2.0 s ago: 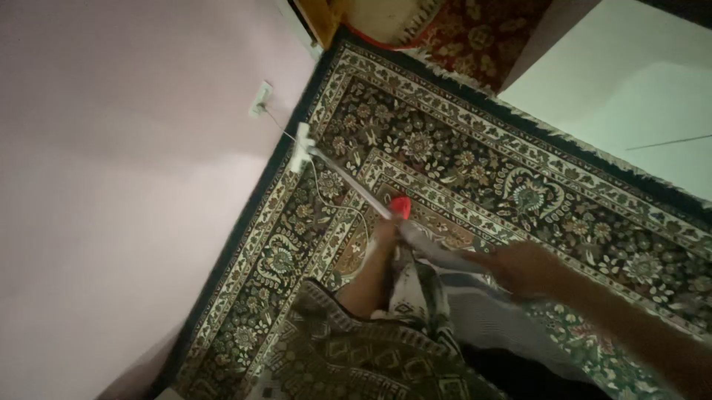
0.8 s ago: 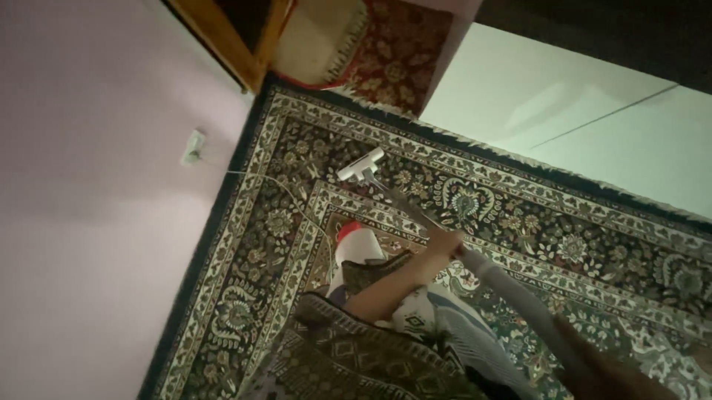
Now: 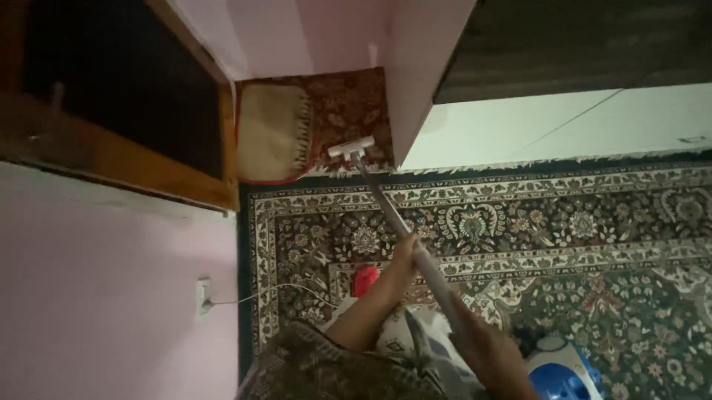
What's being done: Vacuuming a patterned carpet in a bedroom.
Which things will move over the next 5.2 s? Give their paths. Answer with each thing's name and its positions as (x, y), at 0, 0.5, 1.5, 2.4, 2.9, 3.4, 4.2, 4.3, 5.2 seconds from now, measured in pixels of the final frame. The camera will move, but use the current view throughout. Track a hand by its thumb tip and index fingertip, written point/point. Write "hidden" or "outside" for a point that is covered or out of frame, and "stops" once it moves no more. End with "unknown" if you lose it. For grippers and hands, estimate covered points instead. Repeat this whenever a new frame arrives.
vacuum wand with white floor nozzle: (403, 231) (397, 293) (394, 322) (342, 152) (321, 103) (334, 192) (276, 226) (271, 230) (272, 284)
blue and white vacuum canister: (562, 372) (562, 372) (562, 372) (499, 331) (470, 317) (538, 368) stops
left hand: (433, 250)/(428, 245) (421, 298)/(425, 300) (414, 334)/(417, 331) (349, 161)/(357, 166) (326, 170)/(326, 178) (347, 195)/(342, 208) (296, 210)/(301, 214) (295, 215)/(299, 218) (295, 268)/(303, 279)

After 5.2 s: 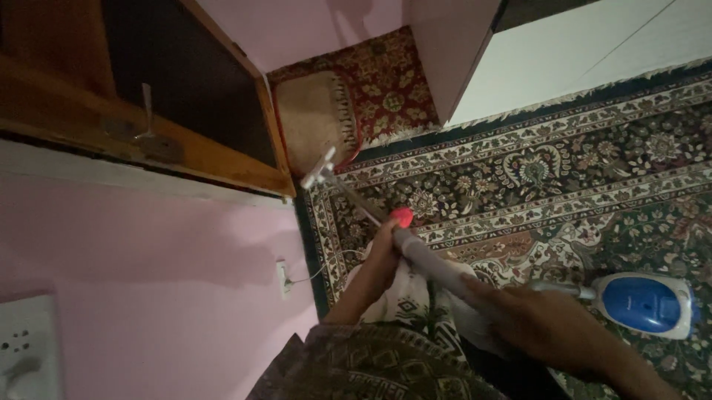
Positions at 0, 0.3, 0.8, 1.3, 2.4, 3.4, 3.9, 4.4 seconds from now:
vacuum wand with white floor nozzle: (392, 228) (384, 199) (388, 221) (408, 254) (394, 199) (311, 81) (284, 66) (332, 95)
beige mat with red border: (316, 122) (316, 122) (316, 130) (323, 161) (319, 151) stops
left hand: (398, 217)/(408, 226) (395, 196)/(398, 204) (390, 212)/(398, 220) (407, 241)/(412, 250) (406, 197)/(408, 206) (319, 87)/(328, 92) (296, 83)/(304, 87) (330, 99)/(336, 106)
right hand: (496, 331)/(464, 274) (446, 276)/(427, 240) (463, 302)/(430, 263) (506, 346)/(467, 309) (443, 238)/(431, 194) (316, 117)/(332, 93) (285, 104)/(301, 81) (345, 146)/(361, 113)

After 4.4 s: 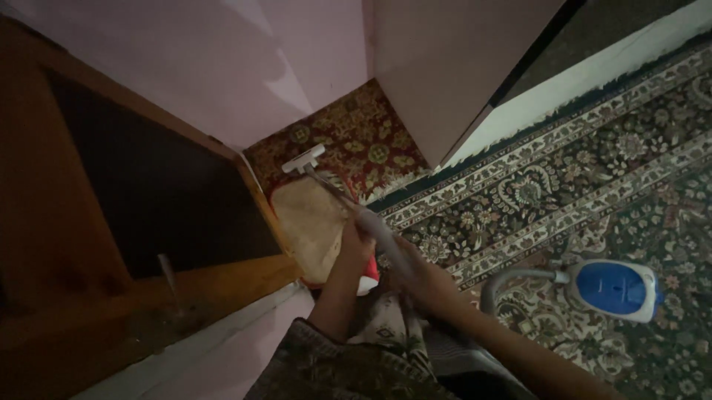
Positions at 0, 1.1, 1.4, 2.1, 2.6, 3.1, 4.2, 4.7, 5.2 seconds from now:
vacuum wand with white floor nozzle: (358, 212) (345, 194) (352, 190) (371, 182) (460, 267) (518, 360) (477, 321) outside (549, 347)
left hand: (349, 207)/(358, 215) (345, 194)/(360, 195) (347, 193)/(361, 192) (367, 201)/(376, 201) (413, 256)/(441, 275) (515, 337)/(510, 343) (473, 291)/(460, 297) outside (538, 328)/(534, 340)
right hand: (397, 276)/(401, 234) (376, 257)/(381, 216) (394, 249)/(390, 211) (398, 220)/(391, 187) (522, 358)/(519, 307) outside outside unknown

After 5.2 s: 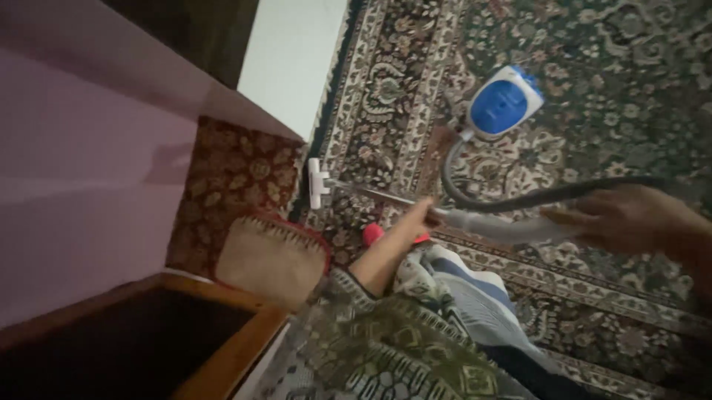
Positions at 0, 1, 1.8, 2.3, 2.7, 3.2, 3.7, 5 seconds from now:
vacuum wand with white floor nozzle: (434, 213) (476, 220) (404, 185) (542, 159) (604, 138) (505, 73) (475, 53) outside
left hand: (435, 199)/(441, 210) (464, 205)/(469, 213) (379, 189)/(388, 199) (510, 159)/(510, 167) (591, 131)/(587, 141) (484, 83)/(495, 97) (431, 89)/(440, 98) (373, 49)/(380, 54)
right hand: (586, 241)/(542, 215) (666, 184)/(621, 188) (507, 138)/(481, 143) outside outside (555, 122)/(572, 84) (484, 129)/(503, 90) (413, 18)/outside

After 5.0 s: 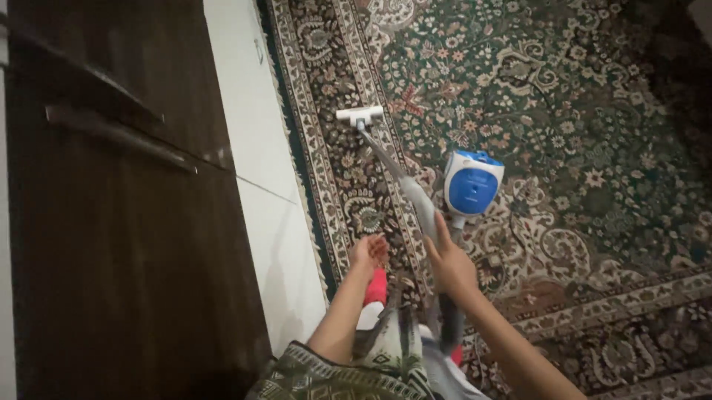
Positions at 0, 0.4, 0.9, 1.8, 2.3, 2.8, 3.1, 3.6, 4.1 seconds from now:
vacuum wand with white floor nozzle: (406, 183) (394, 190) (456, 310) (320, 158) (282, 137) (340, 226) (373, 270) (323, 124) (321, 99)
left hand: (368, 234)/(378, 235) (384, 232)/(392, 238) (428, 266)/(436, 270) (333, 165)/(335, 170) (289, 139)/(301, 153) (348, 213)/(354, 217) (381, 246)/(380, 250) (323, 138)/(338, 135) (347, 117)/(344, 122)
right hand: (425, 241)/(440, 210) (412, 273)/(427, 227) outside/(532, 385) (338, 223)/(326, 169) (288, 186)/(279, 149) (363, 319)/(358, 264) (415, 373)/(413, 324) (339, 177)/(347, 147) (341, 160)/(346, 154)

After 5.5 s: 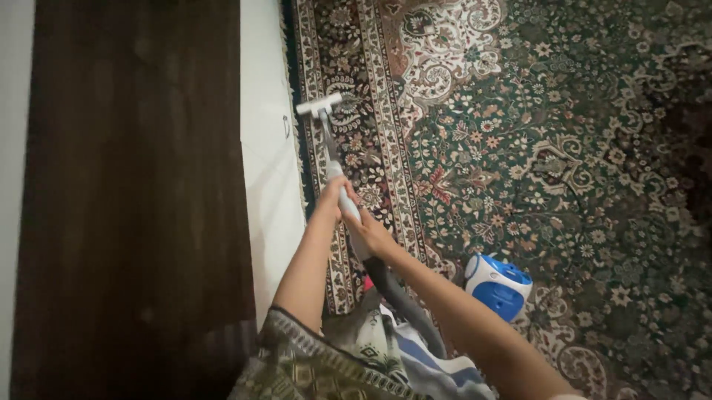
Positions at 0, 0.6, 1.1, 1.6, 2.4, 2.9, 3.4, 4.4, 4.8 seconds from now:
vacuum wand with white floor nozzle: (334, 169) (338, 219) (365, 320) (359, 279) (377, 192) (450, 346) (451, 378) (444, 366) (443, 398)
left hand: (347, 180)/(347, 189) (353, 230)/(352, 236) (379, 329)/(377, 334) (377, 290)/(373, 295) (373, 191)/(381, 202) (468, 331)/(474, 346) (463, 388)/(457, 390) (462, 365)/(455, 370) (455, 398)/(450, 395)
right hand: (347, 213)/(355, 215) (349, 274)/(357, 264) (375, 393)/(376, 374) (361, 359)/(362, 342) (404, 268)/(413, 244) outside outside unknown

